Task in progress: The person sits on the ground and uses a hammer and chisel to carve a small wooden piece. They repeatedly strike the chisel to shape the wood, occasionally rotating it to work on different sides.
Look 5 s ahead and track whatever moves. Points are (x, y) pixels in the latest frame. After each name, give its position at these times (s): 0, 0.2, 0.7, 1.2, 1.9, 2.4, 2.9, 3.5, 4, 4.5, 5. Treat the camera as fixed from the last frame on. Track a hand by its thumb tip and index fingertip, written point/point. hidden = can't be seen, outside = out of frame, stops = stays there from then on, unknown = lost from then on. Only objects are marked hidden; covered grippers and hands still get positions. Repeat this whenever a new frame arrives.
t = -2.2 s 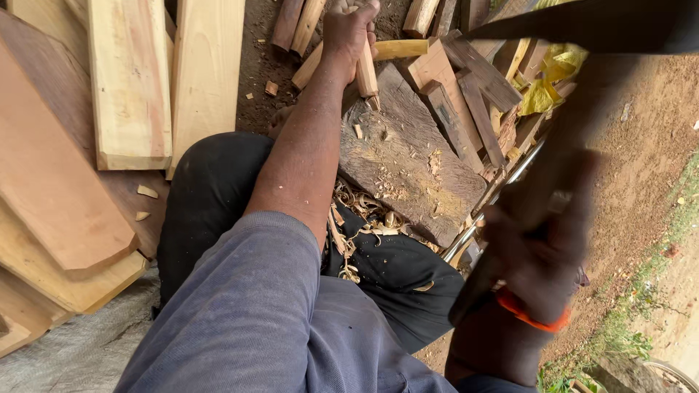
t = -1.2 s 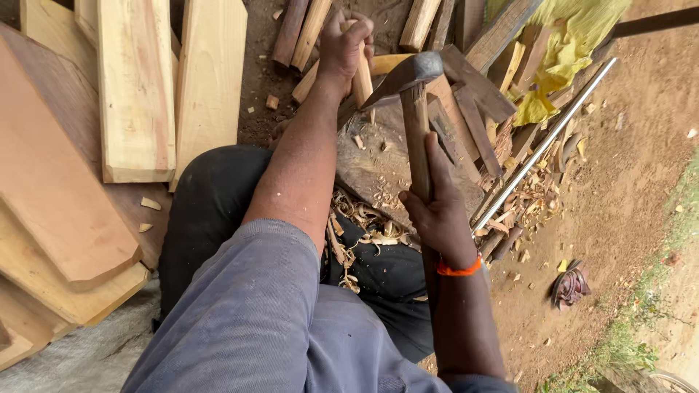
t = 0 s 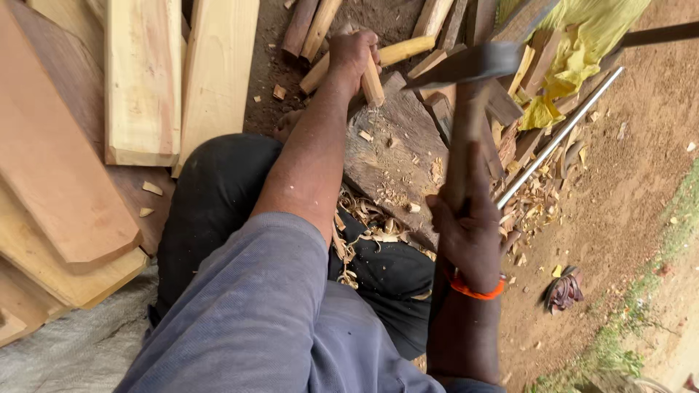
adze with wooden handle: (464, 147) (555, 157) (540, 158) (464, 161) (482, 243) (447, 238) (440, 210) (462, 196) (449, 180) (426, 172) (431, 169)
short pale wooden peg: (368, 72) (364, 74) (362, 76) (366, 83) (431, 39) (465, 123) (427, 73) (366, 87) (375, 82) (369, 81) (368, 78)
left hand: (369, 43)/(361, 29) (368, 43)/(365, 37) (370, 44)/(366, 37) (373, 52)/(370, 46) (443, 60)/(458, 3) (459, 134)/(448, 90) (432, 80)/(435, 54) (387, 65)/(374, 51) (385, 61)/(377, 50) (383, 61)/(374, 44) (384, 59)/(369, 34)
right hand: (431, 204)/(476, 152) (467, 214)/(550, 166) (462, 217)/(542, 174) (430, 211)/(479, 155) (448, 263)/(499, 239) (421, 259)/(472, 232) (414, 240)/(460, 200) (431, 251)/(476, 203) (424, 228)/(467, 178) (415, 219)/(447, 163) (419, 215)/(463, 159)

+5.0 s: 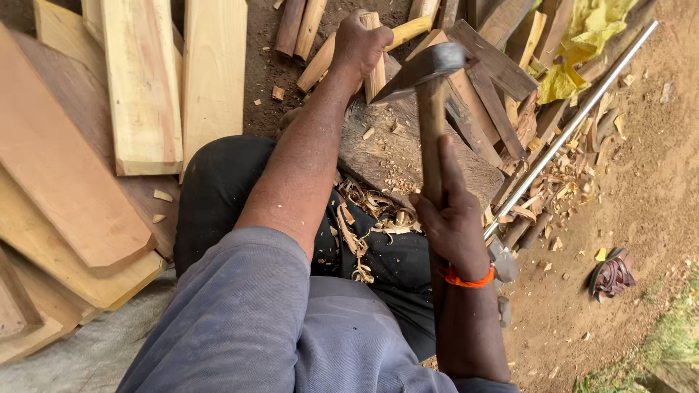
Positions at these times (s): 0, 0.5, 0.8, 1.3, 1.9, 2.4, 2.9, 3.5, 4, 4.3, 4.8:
adze with wooden handle: (434, 144) (419, 153) (454, 148) (438, 135) (461, 140) (443, 136) (443, 141) (452, 141) (441, 139) (572, 150) (540, 149)
short pale wooden peg: (372, 59) (368, 57) (373, 53) (371, 47) (382, 47) (374, 52) (379, 51) stops
left hand: (387, 37)/(370, 13) (384, 31)/(364, 11) (390, 17)/(375, 20) (384, 27)/(363, 2) (385, 22)/(364, 3) (390, 30)/(386, 21) (391, 32)/(385, 19) (396, 21)/(377, 12) (398, 25)/(395, 15) (394, 29)/(392, 17) (397, 17)/(394, 21)
right hand: (425, 193)/(467, 131) (404, 194)/(433, 136) (434, 192)/(473, 130) (422, 187)/(458, 120) (430, 195)/(472, 134) (428, 192)/(470, 127) (429, 191)/(472, 122) (427, 194)/(467, 134) (423, 191)/(467, 128) (473, 210)/(566, 158) (475, 214)/(558, 167)

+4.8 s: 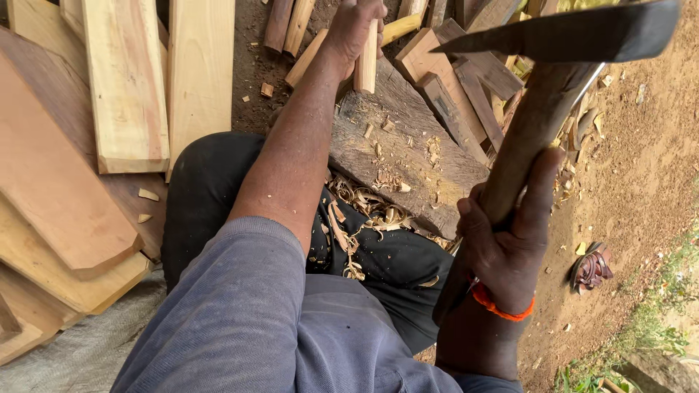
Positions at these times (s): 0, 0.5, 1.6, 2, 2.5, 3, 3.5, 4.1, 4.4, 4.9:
adze with wooden handle: (526, 142) (563, 145) (526, 138) (426, 148) (585, 140) (627, 148) (563, 133) (488, 131) (453, 157) (474, 206)
short pale wooden peg: (367, 46) (366, 49) (363, 52) (365, 44) (360, 45) (357, 41) (351, 42) (347, 47) (348, 39) (353, 37)
left hand: (385, 10)/(381, 14) (380, 20)/(369, 9) (375, 23)/(368, 14) (376, 10)/(366, 6) (373, 14)/(368, 9) (370, 15)/(363, 13) (366, 7)/(362, 9) (356, 11)/(350, 8) outside outside
right hand: (463, 207)/(543, 160) (469, 206)/(562, 160) (453, 204)/(532, 154) (402, 190)/(434, 136) (469, 201)/(578, 156) (489, 207)/(604, 169) (475, 209)/(571, 168) (438, 194)/(509, 140) (424, 195)/(467, 144) (451, 221)/(503, 184)

